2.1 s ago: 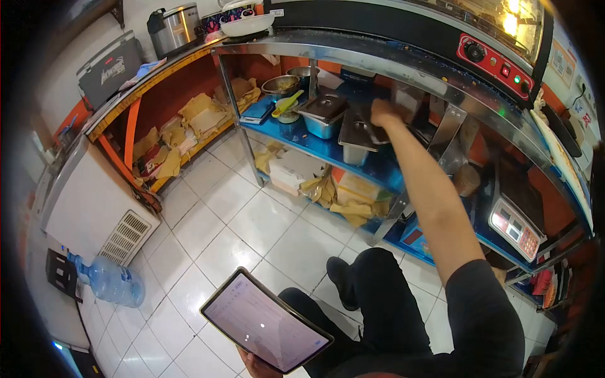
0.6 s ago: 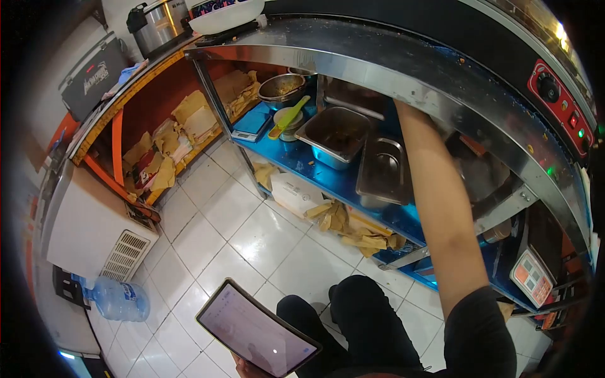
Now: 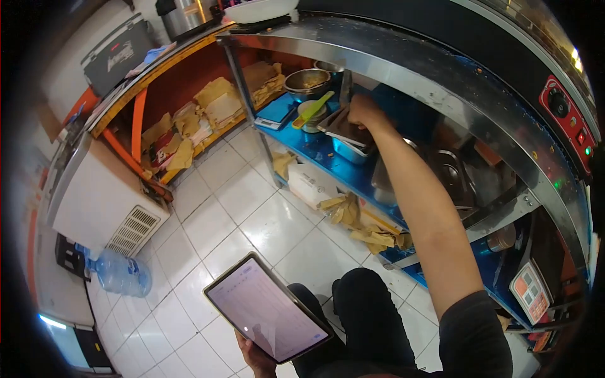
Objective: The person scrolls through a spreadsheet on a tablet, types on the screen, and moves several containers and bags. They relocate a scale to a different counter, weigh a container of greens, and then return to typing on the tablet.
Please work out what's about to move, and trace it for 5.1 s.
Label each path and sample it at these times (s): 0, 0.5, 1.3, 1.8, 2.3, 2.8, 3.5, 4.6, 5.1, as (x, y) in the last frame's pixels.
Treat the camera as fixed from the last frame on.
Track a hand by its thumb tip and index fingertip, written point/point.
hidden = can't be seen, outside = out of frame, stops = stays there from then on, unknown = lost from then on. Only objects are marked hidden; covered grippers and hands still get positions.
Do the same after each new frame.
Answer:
tablet with yellowish case: (268, 309) (230, 297) (232, 317) (229, 311) (226, 313) (220, 315) (223, 307) (231, 323) (224, 310)
left hand: (247, 342)/(241, 316) (233, 335)/(205, 306) (245, 359)/(209, 329) (215, 356)/(198, 314) (220, 361)/(196, 319) (223, 362)/(190, 324) (221, 356)/(196, 319) (220, 363)/(200, 335) (209, 335)/(214, 320)
right hand: (356, 117)/(356, 114) (273, 297)/(274, 261) (259, 302)/(261, 267) (286, 353)/(282, 287) (286, 341)/(287, 290) (280, 343)/(278, 298) (280, 335)/(271, 305) (276, 317)/(268, 305) (497, 288)/(491, 282)

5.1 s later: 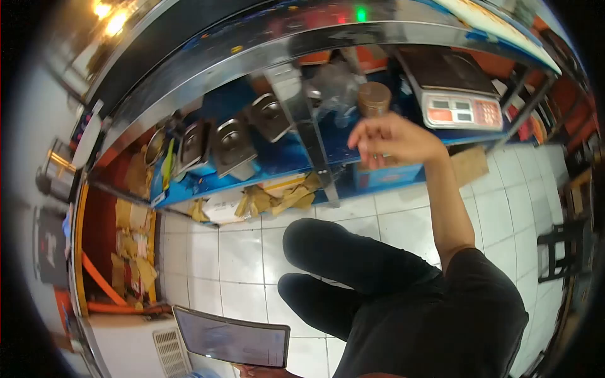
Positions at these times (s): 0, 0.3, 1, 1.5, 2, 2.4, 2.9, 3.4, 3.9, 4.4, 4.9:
tablet with yellowish case: (233, 340) (230, 316) (267, 288) (327, 270) (359, 266) (361, 269) (357, 268) (340, 273) (351, 262) (361, 259) (350, 268)
round jar of brown powder: (373, 99) (373, 99) (373, 102) (445, 62) (461, 68) stops
clear bag of orange powder: (260, 72) (260, 72) (260, 72) (260, 72) (260, 72) (260, 72) (260, 72) (257, 74) (290, 61) (387, 45) (438, 51)
clear plastic glove: hidden hidden (349, 89) (400, 62) (400, 84) (400, 84) (364, 87) (387, 86) stops
left hand: (239, 365)/(236, 352) (231, 348)/(233, 334) (259, 325)/(251, 306) (333, 288)/(312, 284) (363, 303)/(338, 284) (362, 307)/(339, 282) (354, 308)/(347, 286) (340, 291)/(325, 267) (349, 297)/(329, 273) (354, 294)/(336, 269) (342, 304)/(328, 283)
right hand: (362, 149)/(356, 150) (310, 67)/(314, 72) (366, 109)/(364, 88) (436, 58)/(432, 48) (453, 64)/(449, 59) (432, 59)/(430, 33) (371, 93)/(366, 90) (256, 64)/(256, 48) (276, 38)/(277, 29) (411, 17)/(406, 19) (457, 36)/(453, 34)

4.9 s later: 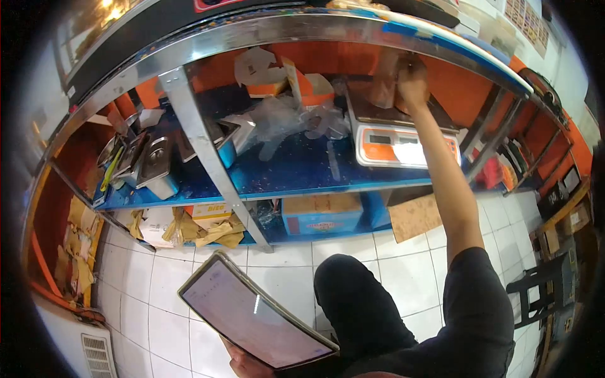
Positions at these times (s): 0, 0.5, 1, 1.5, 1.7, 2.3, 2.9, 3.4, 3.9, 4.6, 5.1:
tablet with yellowish case: (253, 315) (247, 310) (223, 186) (264, 183) (252, 190) (227, 194) (234, 195) (238, 193) (245, 190) (221, 210) (219, 200)
clear bag of orange powder: (384, 80) (369, 82) (369, 82) (369, 82) hidden hidden hidden hidden hidden hidden hidden
left hand: (236, 352)/(228, 326) (224, 348)/(220, 318) (197, 273)/(158, 246) (262, 241)/(211, 218) (256, 243)/(205, 223) (237, 254)/(194, 226) (241, 255)/(197, 229) (248, 255)/(204, 227) (254, 250)/(211, 227) (214, 263)/(173, 240) (219, 270)/(171, 235)
right hand: (404, 60)/(402, 60) (309, 172)/(306, 173) (314, 180)/(281, 169) (307, 171)/(298, 151) (295, 178)/(289, 157) (273, 182)/(273, 166) (278, 178)/(270, 173) (292, 171)/(276, 167) (287, 169)/(284, 176) (284, 244)/(271, 165) (289, 229)/(274, 169)

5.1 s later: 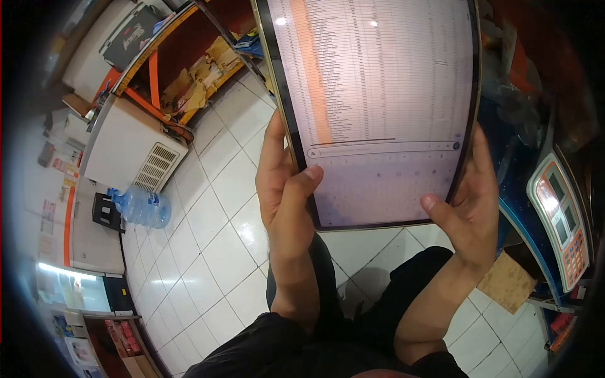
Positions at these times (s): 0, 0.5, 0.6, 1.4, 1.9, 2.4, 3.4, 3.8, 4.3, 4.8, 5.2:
tablet with yellowish case: (373, 99) (375, 103) (372, 103) (385, 100) (362, 97) (356, 105) (222, 120) (232, 119) (210, 121) (189, 135) (192, 130)
round jar of brown powder: hidden hidden hidden hidden hidden hidden hidden hidden (547, 153) outside (373, 0)
clear bag of orange powder: hidden hidden hidden hidden hidden hidden (510, 70) (489, 65) (489, 65) (489, 65) hidden
left hand: (313, 178)/(284, 102) (354, 186)/(291, 103) (373, 188)/(299, 99) (366, 204)/(295, 111) (358, 183)/(285, 103) (285, 165)/(281, 109) (172, 175)/(190, 146) (173, 170)/(192, 144) (171, 171)/(185, 147) (166, 178)/(173, 158) (172, 155)/(180, 147)
right hand: (428, 199)/(459, 116) (433, 192)/(465, 115) (434, 190)/(463, 116) (400, 172)/(464, 104) (424, 166)/(456, 105) (445, 161)/(450, 119) (540, 69)/(541, 73) unknown

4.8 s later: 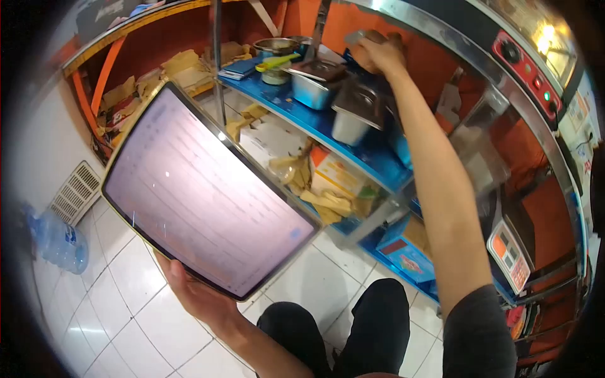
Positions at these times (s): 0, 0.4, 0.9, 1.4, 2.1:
tablet with yellowish case: (203, 194) (170, 174) (154, 175) (143, 182) (126, 200)
round jar of brown powder: (367, 52) (381, 80) (384, 88) (347, 73) hidden
left hand: (162, 263)/(166, 226) (142, 210)/(143, 194) (132, 210)/(131, 198) (127, 215)/(122, 208) (114, 239)/(112, 230)
right hand: (356, 43)/(377, 36) (368, 67)/(377, 63) (369, 85)/(376, 83) (319, 33)/(327, 34) (278, 76)/(265, 60)

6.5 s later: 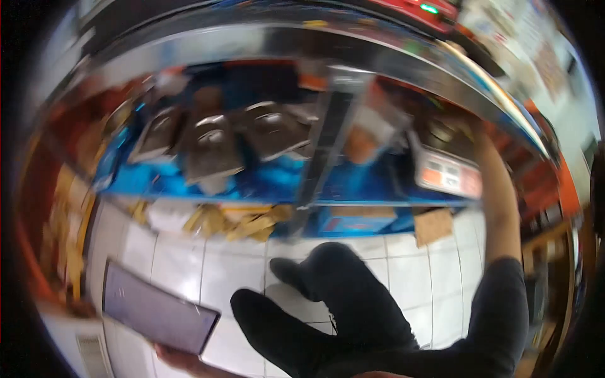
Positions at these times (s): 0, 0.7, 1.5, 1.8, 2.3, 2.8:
tablet with yellowish case: (158, 310) (168, 344) outside outside outside (189, 356)
round jar of green herbs: (444, 130) (387, 272) (129, 161) stops
lime green spatula: hidden (365, 251) (111, 161) (119, 152) (119, 152) hidden
shiny foil seasoning pouch: hidden (120, 110) (120, 110) (125, 113) (131, 93) (192, 226)
left hand: (154, 345)/(150, 327) outside/(159, 359) outside unknown
right hand: (455, 126)/(455, 120) (388, 302)/(357, 240) (125, 168)/(113, 150) (113, 86)/(119, 69) (161, 35)/(168, 29) (234, 192)/(227, 188)

